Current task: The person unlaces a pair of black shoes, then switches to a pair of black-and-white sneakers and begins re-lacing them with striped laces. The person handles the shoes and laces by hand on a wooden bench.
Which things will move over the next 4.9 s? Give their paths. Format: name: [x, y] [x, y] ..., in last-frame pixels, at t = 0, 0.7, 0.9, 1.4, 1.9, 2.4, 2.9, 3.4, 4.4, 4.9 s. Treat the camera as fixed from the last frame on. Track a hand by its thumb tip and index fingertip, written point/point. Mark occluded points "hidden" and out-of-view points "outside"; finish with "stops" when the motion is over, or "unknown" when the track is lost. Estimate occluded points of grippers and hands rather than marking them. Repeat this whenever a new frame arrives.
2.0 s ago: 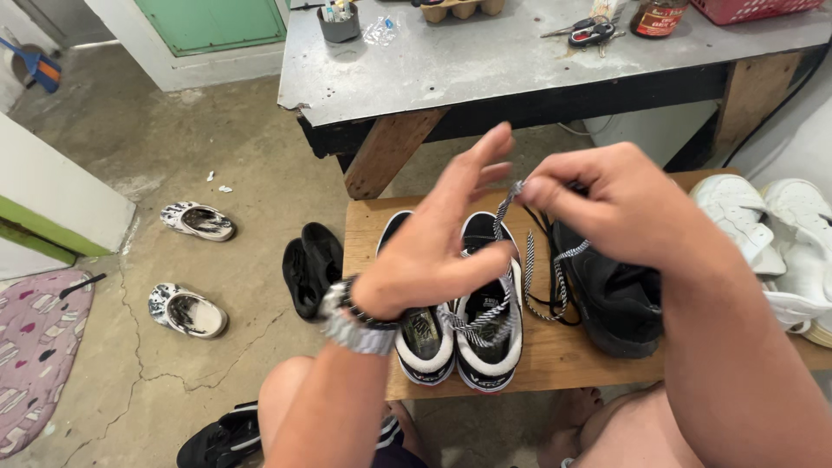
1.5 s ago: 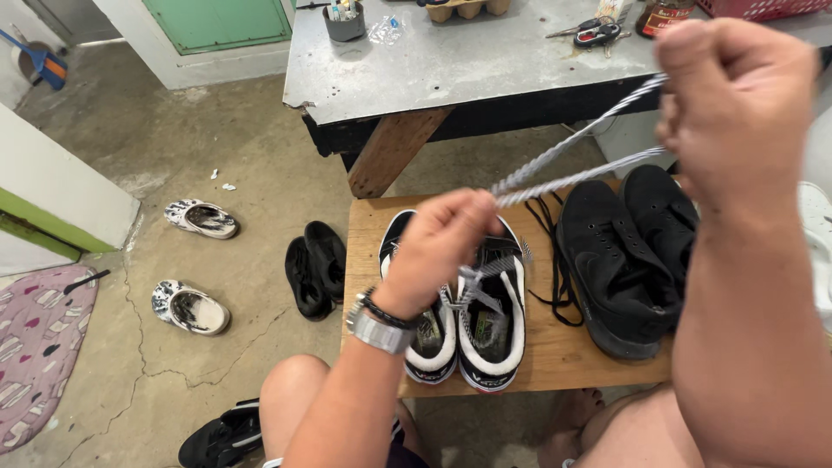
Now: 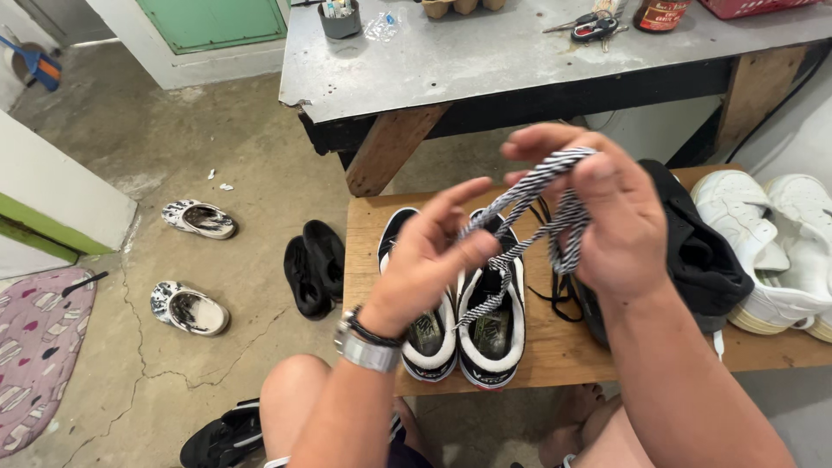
black-and-white striped shoelace: [536, 189] [568, 152] [513, 216] [492, 247] [486, 248] [488, 247] [486, 244] [497, 243] [538, 233] [538, 233]
black-and-white sneaker: [491, 304] [491, 304] [491, 304] [491, 304] [491, 304] [491, 304] [491, 285] [501, 287] [542, 262] [542, 262]
black-and-white sneaker: [424, 325] [424, 325] [424, 325] [424, 325] [424, 325] [424, 325] [411, 280] [420, 283] [444, 298] [444, 290]
black-and-white striped shoelace: [411, 259] [411, 259] [411, 259] [411, 259] [411, 259] [411, 259] [411, 259] [411, 259] [438, 255] [438, 250]
left hand: [492, 241]/[494, 191] [536, 282]/[532, 252] [512, 319]/[504, 294] [500, 302]/[477, 268] [502, 304]/[481, 261] [493, 295]/[500, 281] [457, 297]/[454, 276] [462, 301]/[460, 285] [441, 291]/[434, 268] [436, 266]/[430, 262]
right hand: [604, 158]/[570, 191] [619, 68]/[572, 125] [528, 149]/[513, 172] [497, 236]/[489, 231] [501, 256]/[503, 229] [512, 267]/[503, 245] [464, 295]/[457, 266] [470, 306]/[467, 289] [453, 287]/[435, 257] [447, 276]/[446, 262]

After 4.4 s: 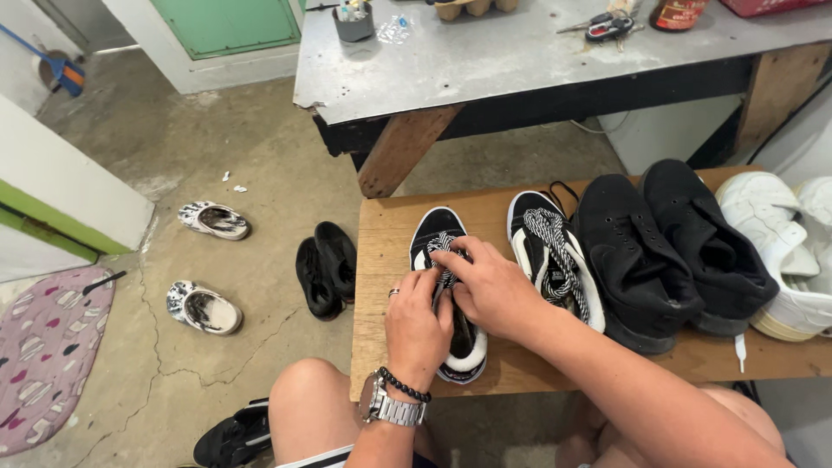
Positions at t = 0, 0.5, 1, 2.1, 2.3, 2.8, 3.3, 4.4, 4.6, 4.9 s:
black-and-white striped shoelace: [442, 254] [441, 248] [430, 242] [446, 254] [446, 246] [462, 269] [461, 262] [464, 250] [457, 254] [456, 241]
left hand: [447, 289]/[439, 265] [441, 264]/[435, 261] [387, 204]/[396, 201] [352, 235]/[378, 235] [447, 301]/[462, 293] [467, 280]/[462, 268] [463, 276]/[454, 264] [480, 265]/[468, 269] [464, 244]/[468, 251] [462, 251]/[463, 240]
right hand: [458, 285]/[440, 255] [452, 274]/[451, 260] [447, 272]/[449, 257] [514, 189]/[505, 213] [496, 222]/[473, 233] [465, 266]/[475, 265] [463, 244]/[467, 254] [479, 229]/[475, 215] [476, 261]/[462, 251] [487, 224]/[487, 226]

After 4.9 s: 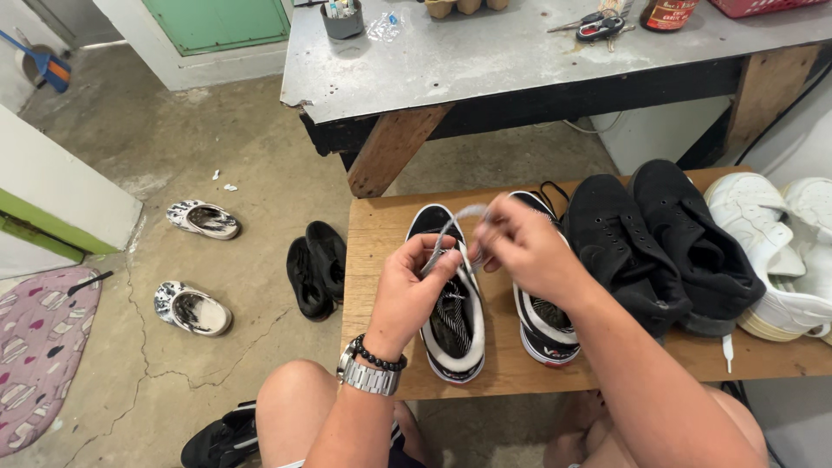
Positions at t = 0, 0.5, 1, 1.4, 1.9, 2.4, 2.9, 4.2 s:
black-and-white striped shoelace: [449, 247] [457, 262] [444, 262] [458, 332] [435, 253] [446, 251] [446, 261] [437, 269]
left hand: [456, 256]/[457, 246] [461, 259]/[475, 238] [431, 277]/[426, 269] [436, 257]/[431, 245] [418, 254]/[418, 248] [441, 278]/[434, 260] [436, 267]/[438, 230] [430, 276]/[452, 263]
right hand: [482, 230]/[481, 232] [473, 293]/[458, 263] [472, 255]/[452, 234] [436, 274]/[429, 253] [436, 259]/[432, 253] [450, 245]/[443, 248] [443, 276]/[444, 269] [457, 262]/[466, 259]

